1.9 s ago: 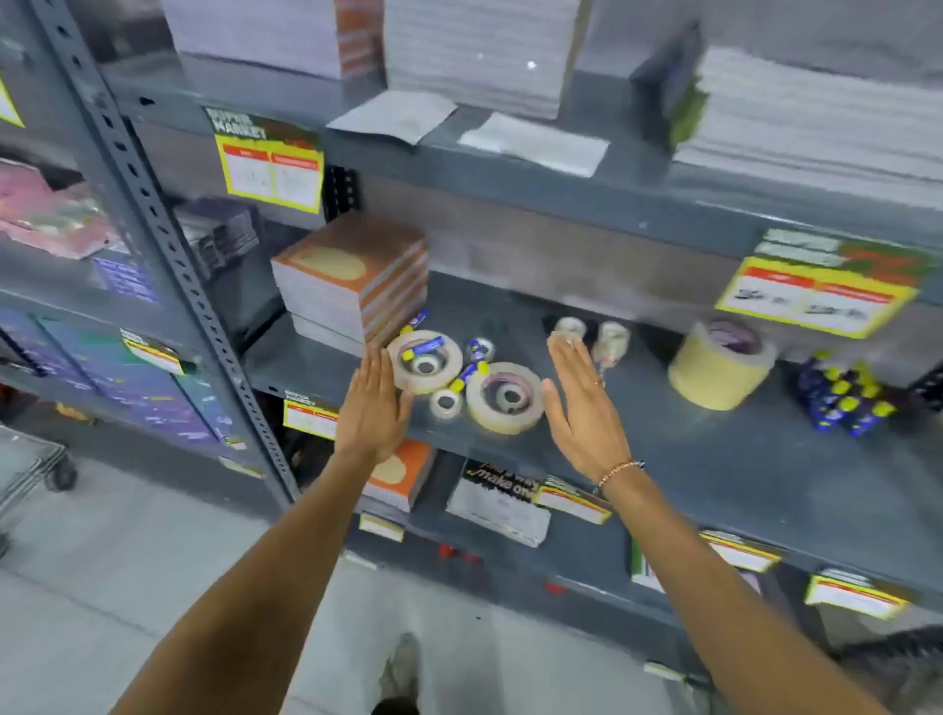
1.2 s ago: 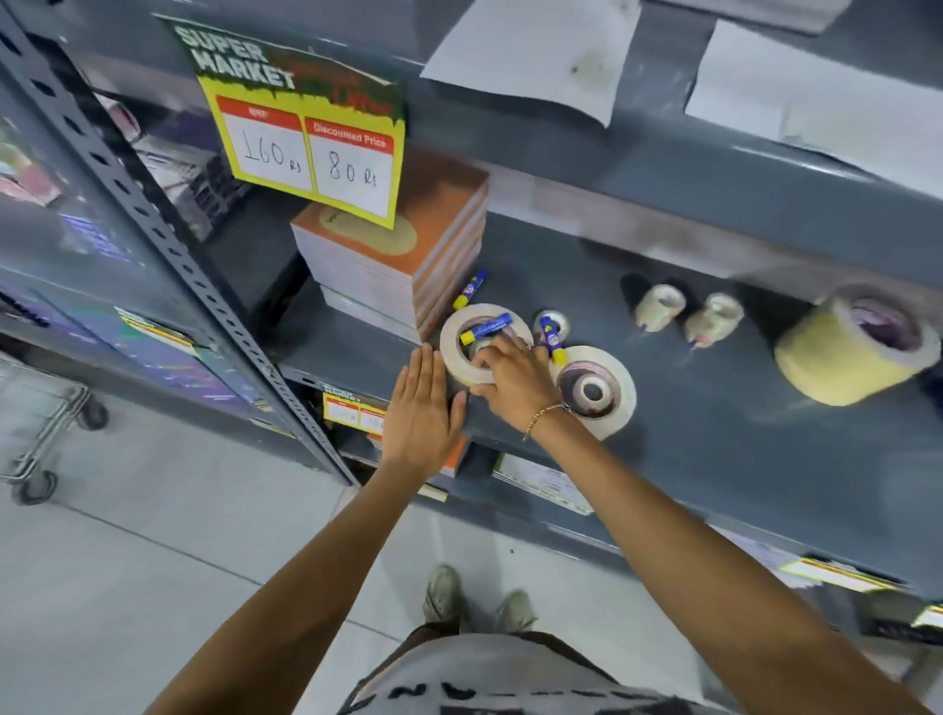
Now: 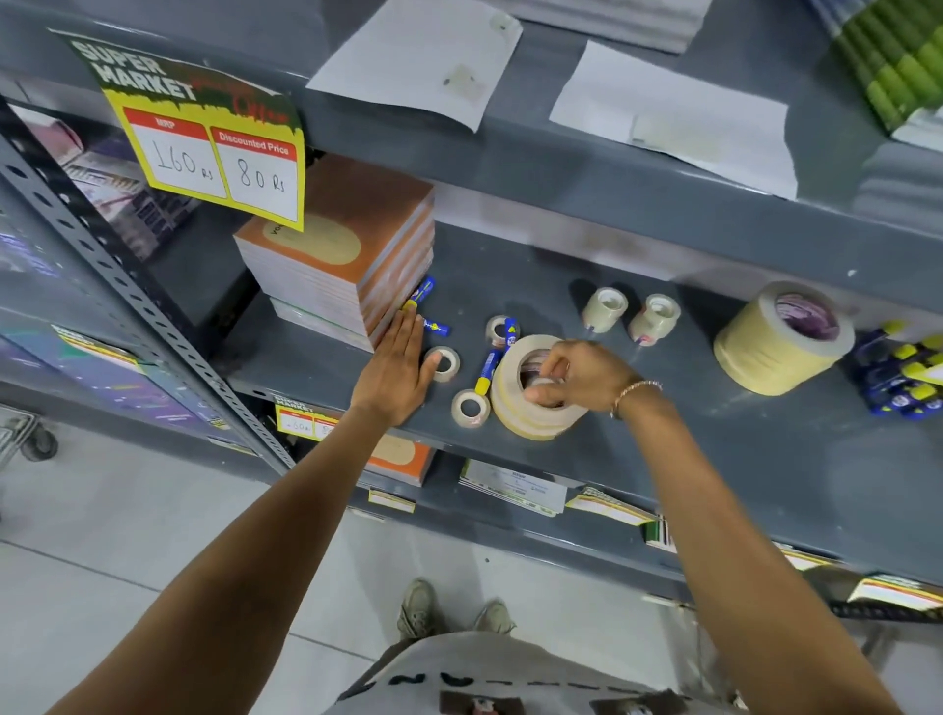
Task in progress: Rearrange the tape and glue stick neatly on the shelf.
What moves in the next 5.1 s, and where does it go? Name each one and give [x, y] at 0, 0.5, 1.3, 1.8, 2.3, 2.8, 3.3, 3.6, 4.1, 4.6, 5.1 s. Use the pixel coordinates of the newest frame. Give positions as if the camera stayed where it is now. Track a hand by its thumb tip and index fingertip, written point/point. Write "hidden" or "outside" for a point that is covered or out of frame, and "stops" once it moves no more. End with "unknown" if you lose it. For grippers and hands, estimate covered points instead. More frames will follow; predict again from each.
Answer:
large masking tape roll: [538, 382] [534, 386] [534, 386] [536, 381] [588, 363] [756, 423] [790, 440] stops
large masking tape roll: [535, 405] [535, 405] [535, 405] [535, 396] [580, 376] [747, 435] [781, 456] stops
small tape roll: [470, 408] [470, 408] [470, 408] [470, 408] [470, 408] [470, 408] [470, 408] [470, 408] [461, 403] [464, 377] hidden
right hand: [520, 397]/[542, 381] [528, 355]/[539, 364] [489, 326]/[513, 352] [500, 421]/[522, 390] [557, 399]/[579, 384] [702, 444]/[731, 435] [575, 406]/[593, 386] [539, 396]/[557, 367] [446, 412]/[464, 382] [465, 391]/[458, 352] [443, 378]/[433, 348]

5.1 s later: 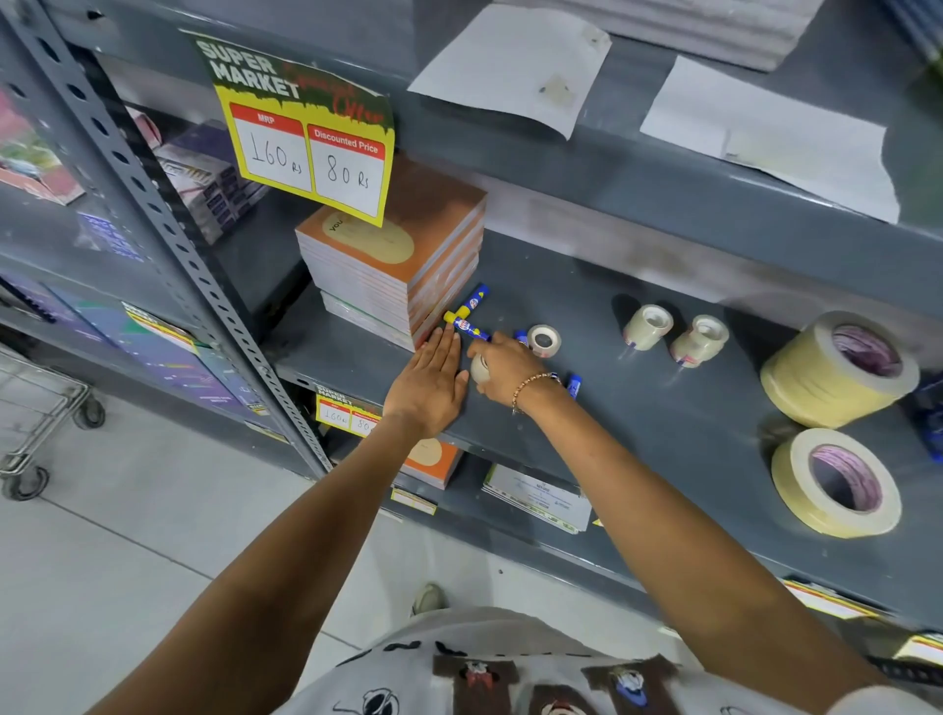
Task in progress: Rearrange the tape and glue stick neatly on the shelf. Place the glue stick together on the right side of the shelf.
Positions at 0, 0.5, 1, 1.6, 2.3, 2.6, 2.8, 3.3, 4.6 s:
small tape roll: [542, 341] [538, 337] [641, 368] [693, 416] [707, 411] stops
blue and yellow glue stick: [520, 339] [520, 339] [520, 339] [520, 339] [521, 343] [594, 340] [695, 391] outside hidden
blue and yellow glue stick: [573, 386] [573, 386] [573, 386] [573, 386] [593, 359] [602, 347] [703, 399] outside hidden
left hand: [466, 368]/[453, 332] [467, 370]/[454, 331] [466, 368]/[453, 330] [465, 369]/[453, 331] [466, 369]/[452, 331] [497, 374]/[456, 344] [502, 378]/[456, 350] [541, 396]/[485, 377] [478, 372]/[450, 325]
right hand: [480, 383]/[473, 353] [538, 346]/[525, 328] [636, 378]/[635, 368] [658, 392]/[678, 361] [516, 358]/[541, 350] [589, 353]/[592, 362] unknown

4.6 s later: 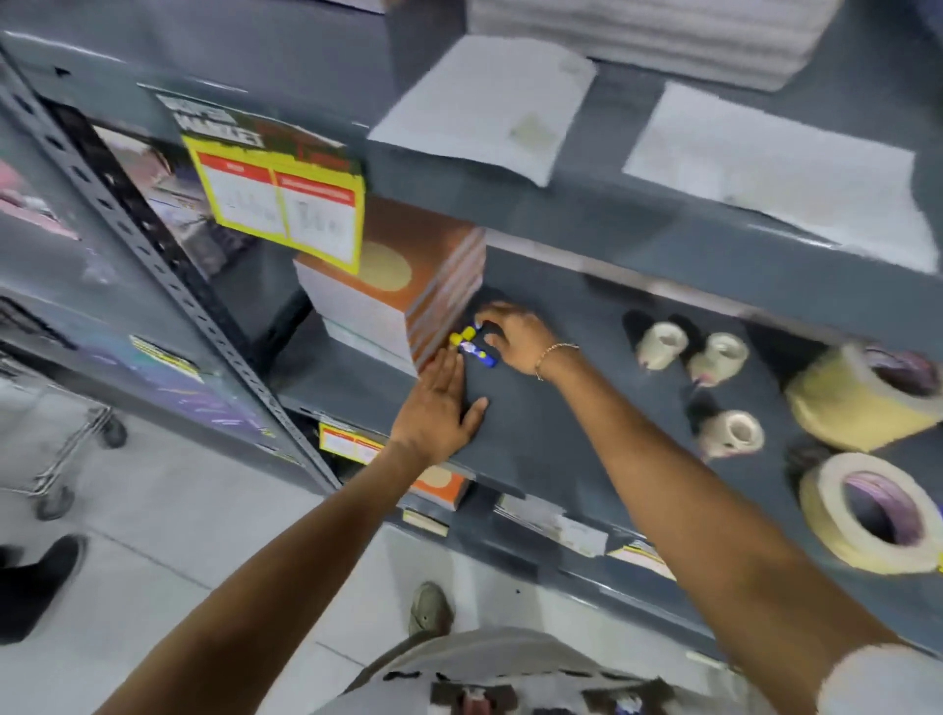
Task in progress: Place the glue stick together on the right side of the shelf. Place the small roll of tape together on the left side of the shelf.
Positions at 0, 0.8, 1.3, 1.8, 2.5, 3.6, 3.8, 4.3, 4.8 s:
blue and yellow glue stick: [476, 327] [535, 332] [905, 425] outside outside outside stops
blue and yellow glue stick: [473, 349] [517, 325] [882, 395] outside outside stops
left hand: [483, 397]/[454, 349] [481, 393]/[456, 348] [577, 389]/[552, 348] [572, 389]/[546, 349] [624, 409]/[579, 370] [584, 375]/[561, 341] stops
right hand: [492, 338]/[480, 319] [531, 346]/[540, 333] [857, 417]/[869, 445] outside outside [704, 381]/[709, 361] [671, 342]/[668, 319] [672, 341]/[661, 323] [656, 353]/[648, 325]

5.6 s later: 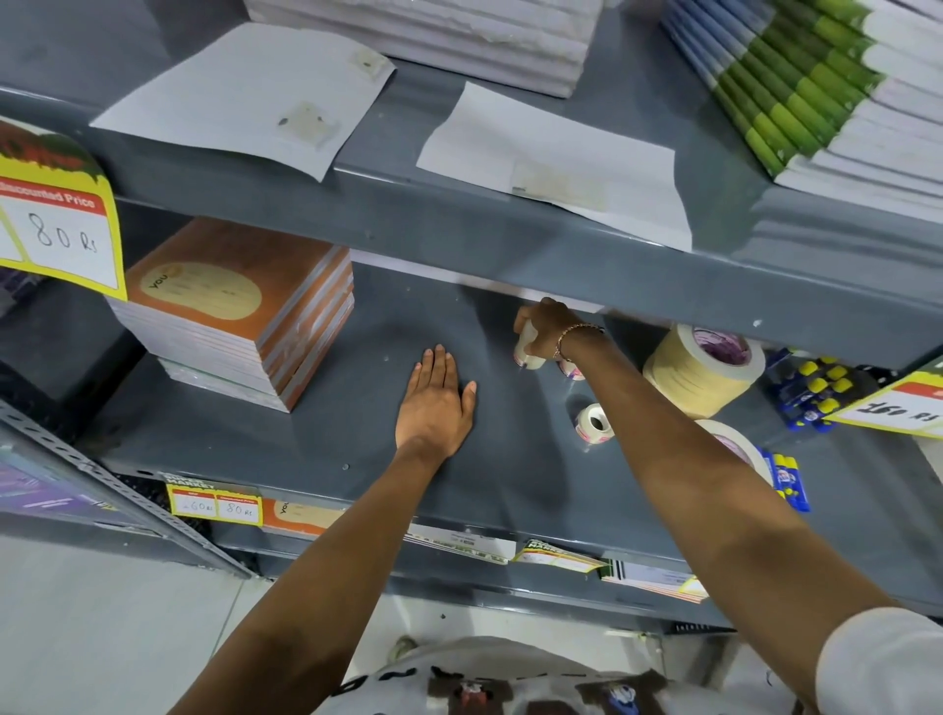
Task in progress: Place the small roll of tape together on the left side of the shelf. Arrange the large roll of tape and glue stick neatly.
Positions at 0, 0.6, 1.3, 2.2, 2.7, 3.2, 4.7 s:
large masking tape roll: [735, 450] [735, 450] [735, 450] [735, 450] [732, 469] [727, 468] [714, 370]
large masking tape roll: [700, 481] [700, 481] [700, 481] [700, 481] [699, 479] [691, 476] [701, 381]
small tape roll: [594, 425] [585, 425] [585, 340] [597, 337] [597, 337] hidden hidden
left hand: [469, 382]/[442, 351] [478, 390]/[444, 350] [479, 390]/[444, 349] [479, 390]/[444, 349] [645, 458]/[625, 411] [655, 449]/[635, 408] [661, 447]/[639, 406]
right hand: [522, 362]/[511, 330] [569, 440]/[586, 410] [570, 362]/[574, 338] [632, 330]/[630, 327] [703, 479]/[703, 471] [701, 511]/[711, 476] [714, 370]/[710, 349]

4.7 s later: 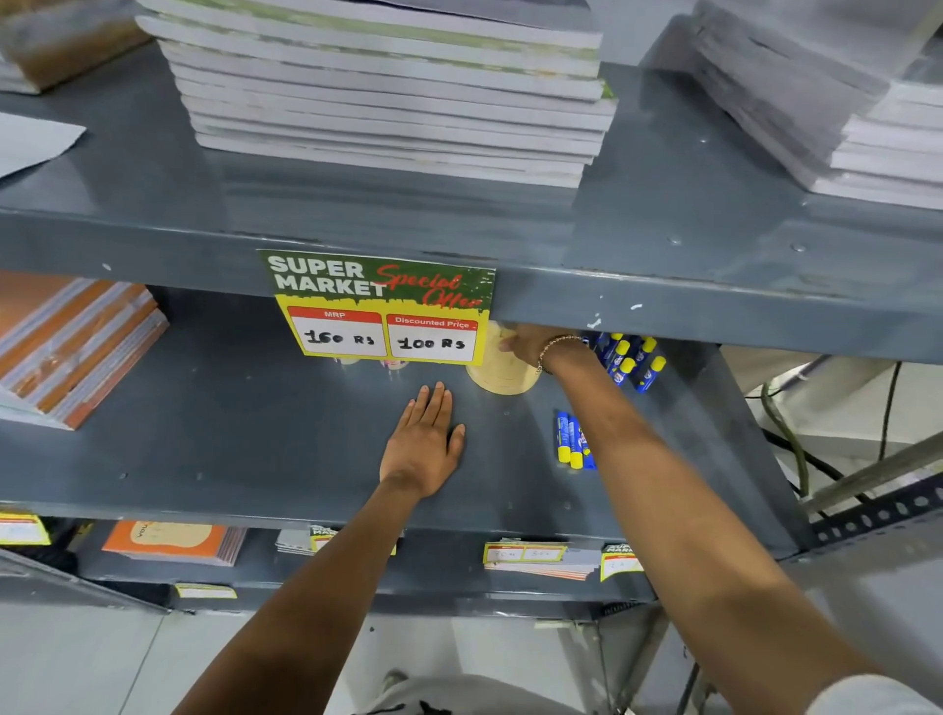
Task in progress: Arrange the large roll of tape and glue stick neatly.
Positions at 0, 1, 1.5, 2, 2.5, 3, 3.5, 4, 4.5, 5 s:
large masking tape roll: [504, 342] [521, 330] stops
blue and yellow glue stick: hidden [611, 425] [667, 404] [662, 397] stops
blue and yellow glue stick: [586, 445] [586, 445] [586, 445] [586, 445] [609, 414] [627, 396] stops
blue and yellow glue stick: [563, 436] [563, 436] [563, 436] [563, 436] [563, 436] [563, 436] [559, 435] [606, 432] [672, 431] [672, 423]
left hand: [458, 423]/[444, 386] [520, 444]/[498, 398] [517, 442]/[489, 395] [518, 443]/[490, 395] [511, 437]/[490, 396] stops
right hand: [496, 342]/[505, 323] [613, 424]/[628, 439] [654, 419]/[658, 425] [631, 429]/[640, 433] [610, 425]/[621, 438] [614, 410]/[623, 411] [559, 454]/[581, 450] [619, 441]/[619, 446] [650, 438]/[660, 448] [645, 438]/[661, 448]

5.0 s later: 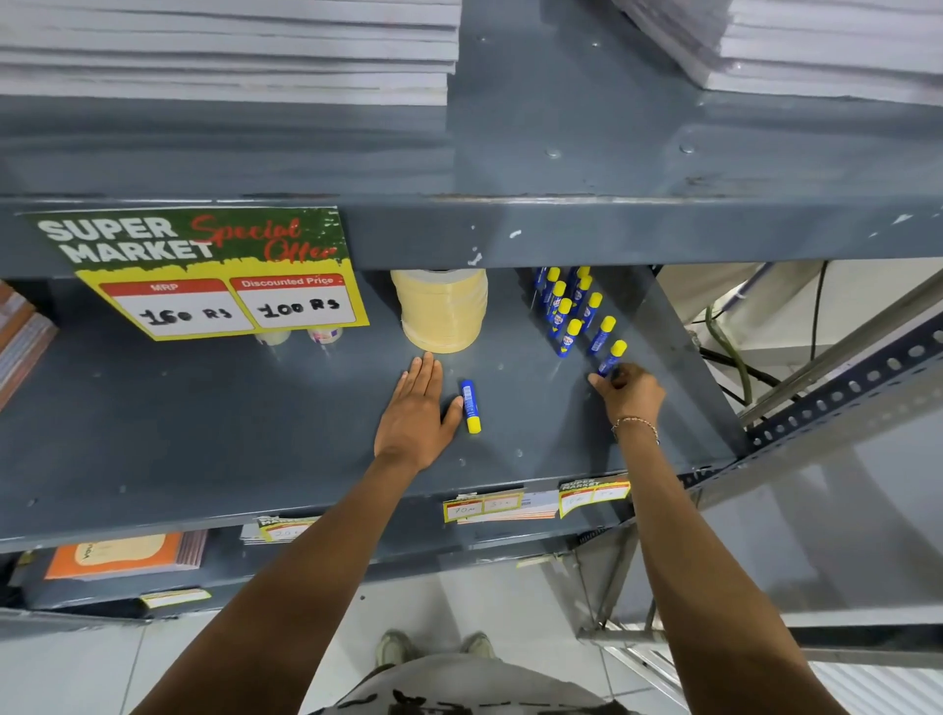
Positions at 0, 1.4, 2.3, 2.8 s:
blue and yellow glue stick: [613, 357] [600, 384] stops
blue and yellow glue stick: [470, 407] [583, 357] stops
left hand: [457, 397]/[432, 357] [455, 398]/[432, 358] [500, 504]/[472, 445] [469, 409]/[440, 368]
right hand: [589, 375]/[606, 383] [567, 374]/[581, 368] [646, 492]/[629, 448] [606, 418]/[581, 388]

